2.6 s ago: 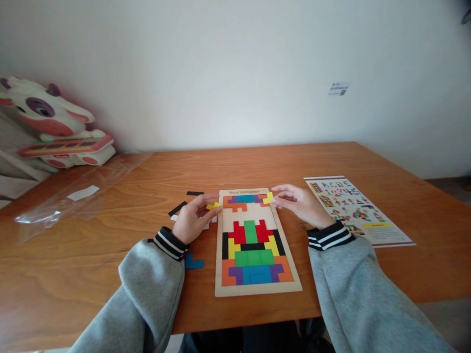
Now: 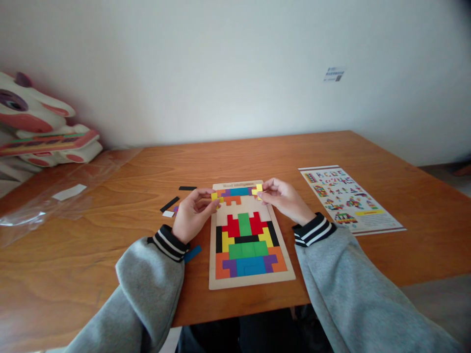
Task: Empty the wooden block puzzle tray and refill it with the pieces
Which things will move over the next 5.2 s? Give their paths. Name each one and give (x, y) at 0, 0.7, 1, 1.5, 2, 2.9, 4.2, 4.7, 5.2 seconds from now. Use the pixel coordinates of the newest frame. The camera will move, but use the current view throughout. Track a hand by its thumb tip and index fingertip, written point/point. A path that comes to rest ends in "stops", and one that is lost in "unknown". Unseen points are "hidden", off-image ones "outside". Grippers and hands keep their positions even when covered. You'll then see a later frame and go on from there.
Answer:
yellow wooden puzzle piece: (216, 199) (217, 199) (223, 200) (231, 204) (235, 211) (238, 210) (236, 212) stops
yellow wooden puzzle piece: (258, 190) (254, 191) (253, 193) (250, 199) (249, 207) (249, 212) stops
left hand: (220, 202)/(214, 193) (222, 201)/(215, 192) (224, 202)/(222, 199) (233, 201)/(233, 202) (237, 205)/(236, 207) (238, 213)/(235, 211) (226, 211)/(235, 209) (181, 228)/(181, 216) (182, 232)/(181, 223)
right hand: (256, 195)/(263, 191) (255, 195)/(254, 186) (256, 194)/(254, 189) (254, 197)/(252, 196) (251, 203)/(247, 202) (248, 208)/(247, 209) (249, 207)/(246, 210) (256, 196)/(254, 198) (256, 196)/(255, 197)

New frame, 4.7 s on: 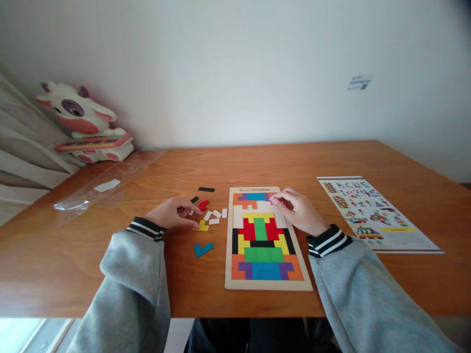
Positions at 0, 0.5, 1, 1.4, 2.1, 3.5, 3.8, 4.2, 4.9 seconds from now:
yellow T-shaped puzzle piece: (202, 227) (204, 226) (204, 226) (205, 225) (243, 206) (249, 208) stops
left hand: (201, 225)/(200, 214) (202, 229)/(200, 221) (204, 229)/(202, 219) (206, 229)/(202, 219) (242, 209)/(240, 205) (243, 220)/(248, 216) (244, 220)/(249, 217) (243, 220)/(247, 217) (203, 210)/(204, 199)
right hand: (274, 201)/(271, 203) (274, 201)/(272, 202) (274, 202)/(271, 203) (274, 200)/(272, 203) (249, 213)/(247, 209) (256, 211)/(247, 205) (255, 213)/(249, 209) (255, 214)/(246, 211) (267, 203)/(262, 201)

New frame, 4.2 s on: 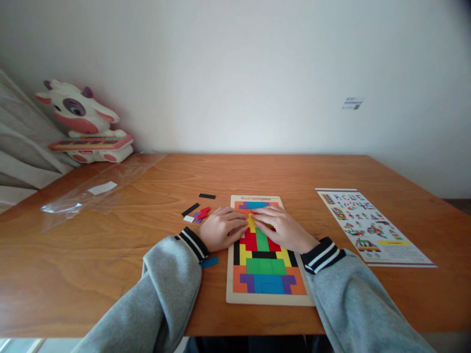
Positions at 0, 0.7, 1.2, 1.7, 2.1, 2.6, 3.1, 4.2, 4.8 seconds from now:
red zigzag puzzle piece: (204, 213) (204, 213) (207, 211) (212, 213) (212, 211) (208, 202) (223, 218) (218, 227) (218, 227)
blue L-shaped puzzle piece: (210, 262) (210, 262) (210, 262) (205, 268) (200, 274) (253, 203) (250, 205) (208, 273) (210, 272)
black bar puzzle piece: (191, 209) (191, 209) (191, 209) (191, 209) (191, 209) (191, 209) (191, 209) (192, 207) (189, 197)
left hand: (246, 229)/(249, 226) (204, 218)/(205, 206) (207, 215)/(211, 207) (214, 217)/(218, 211) (213, 214)/(216, 207) (209, 204)/(211, 199) (225, 222)/(228, 217) (197, 208)/(199, 202) (198, 198)/(201, 193)
right hand: (257, 223)/(247, 219) (269, 212)/(264, 210) (199, 287)/(193, 274) (198, 276)/(191, 262) (196, 281)/(184, 272) (246, 206)/(249, 204) (247, 208)/(248, 204) (206, 284)/(207, 276) (209, 198)/(207, 192)

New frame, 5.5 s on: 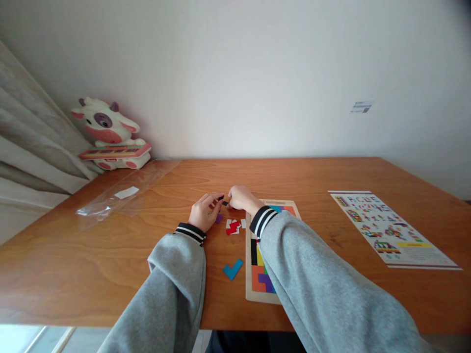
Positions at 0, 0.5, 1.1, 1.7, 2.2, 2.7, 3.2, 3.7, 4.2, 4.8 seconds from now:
black bar puzzle piece: (219, 200) (225, 205) (256, 226) (256, 233) stops
black bar puzzle piece: (225, 203) (244, 200) (261, 219) (258, 229) stops
left hand: (221, 201)/(224, 196) (228, 203)/(229, 197) (256, 225)/(260, 218) (250, 226)/(256, 224) (248, 222)/(254, 222) (223, 215)/(225, 213) (227, 226)/(230, 218) (237, 216)/(235, 213) (253, 211)/(254, 210) (256, 223)/(261, 219)
right hand: (228, 209)/(227, 201) (244, 203)/(238, 193) (262, 216)/(260, 211) (257, 226)/(256, 218) (258, 222)/(256, 220) (248, 249)/(245, 252) (279, 207)/(277, 207) (285, 204)/(282, 204) (282, 206)/(280, 207) (283, 209)/(279, 210)

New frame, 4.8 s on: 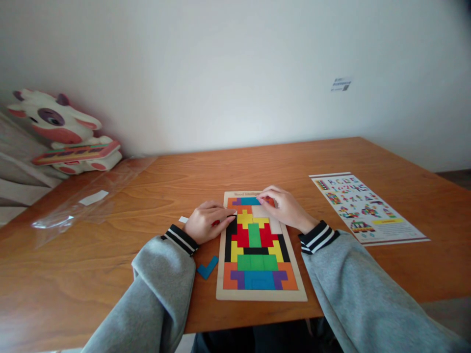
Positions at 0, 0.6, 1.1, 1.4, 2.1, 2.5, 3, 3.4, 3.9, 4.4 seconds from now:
left hand: (232, 218)/(238, 212) (232, 219)/(238, 216) (237, 226)/(246, 219) (242, 233)/(252, 227) (223, 212)/(229, 208) (212, 209)/(218, 205) stops
right hand: (260, 200)/(257, 201) (252, 215)/(244, 213) (255, 212)/(249, 211) (258, 214)/(252, 214) (275, 189)/(274, 187) (299, 229)/(295, 222) (323, 234)/(339, 247) (297, 213)/(308, 227) (350, 211)/(364, 247) (356, 205)/(339, 231)

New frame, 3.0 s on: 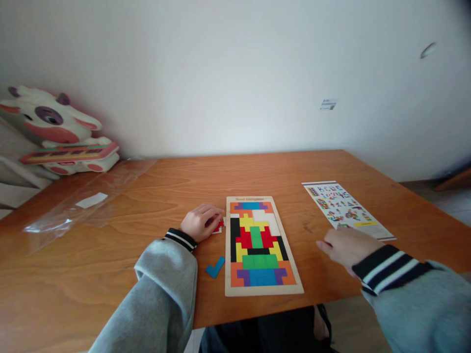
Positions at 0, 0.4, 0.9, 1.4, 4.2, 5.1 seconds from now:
left hand: (220, 216)/(224, 214) (219, 216)/(224, 213) (219, 215)/(224, 212) (217, 215)/(221, 211) (213, 207)/(216, 204) (217, 231)/(217, 214)
right hand: (315, 234)/(329, 246) (293, 216)/(303, 228) (338, 214)/(349, 243) (343, 209)/(329, 231) unknown

